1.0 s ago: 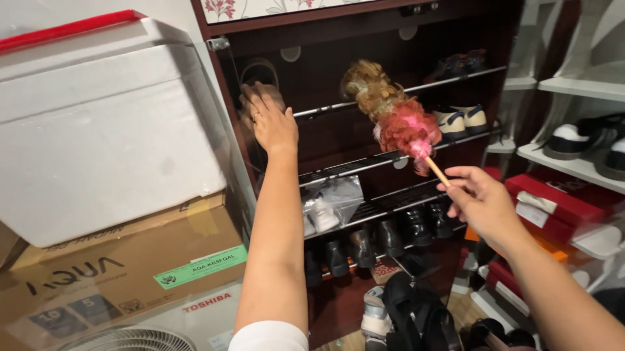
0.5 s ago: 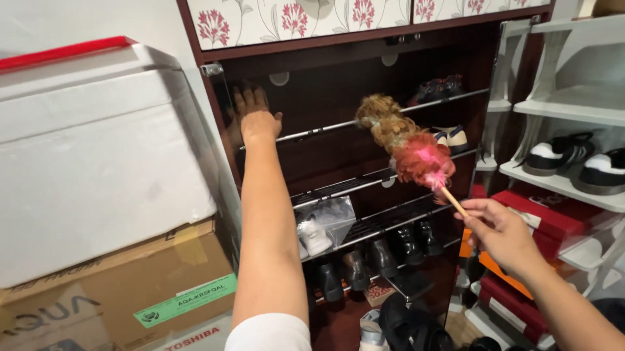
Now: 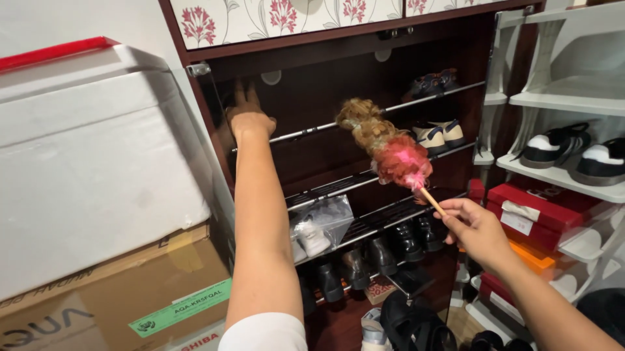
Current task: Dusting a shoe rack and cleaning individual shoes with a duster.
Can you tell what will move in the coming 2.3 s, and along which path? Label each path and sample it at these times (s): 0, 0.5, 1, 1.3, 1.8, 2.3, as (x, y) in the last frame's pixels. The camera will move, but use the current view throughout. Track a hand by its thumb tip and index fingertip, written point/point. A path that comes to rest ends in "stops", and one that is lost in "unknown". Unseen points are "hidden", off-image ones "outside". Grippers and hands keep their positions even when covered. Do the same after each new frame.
brown and pink feather duster: (394, 156) (416, 149) outside outside outside outside
dusty pink clog: hidden hidden outside outside outside (539, 314)
left hand: (273, 121)/(249, 87) (273, 128)/(251, 104) (524, 286)/(519, 260) outside/(503, 350) outside/(496, 350) outside/(494, 317)
right hand: (446, 218)/(440, 206) (477, 229)/(472, 216) outside outside outside outside

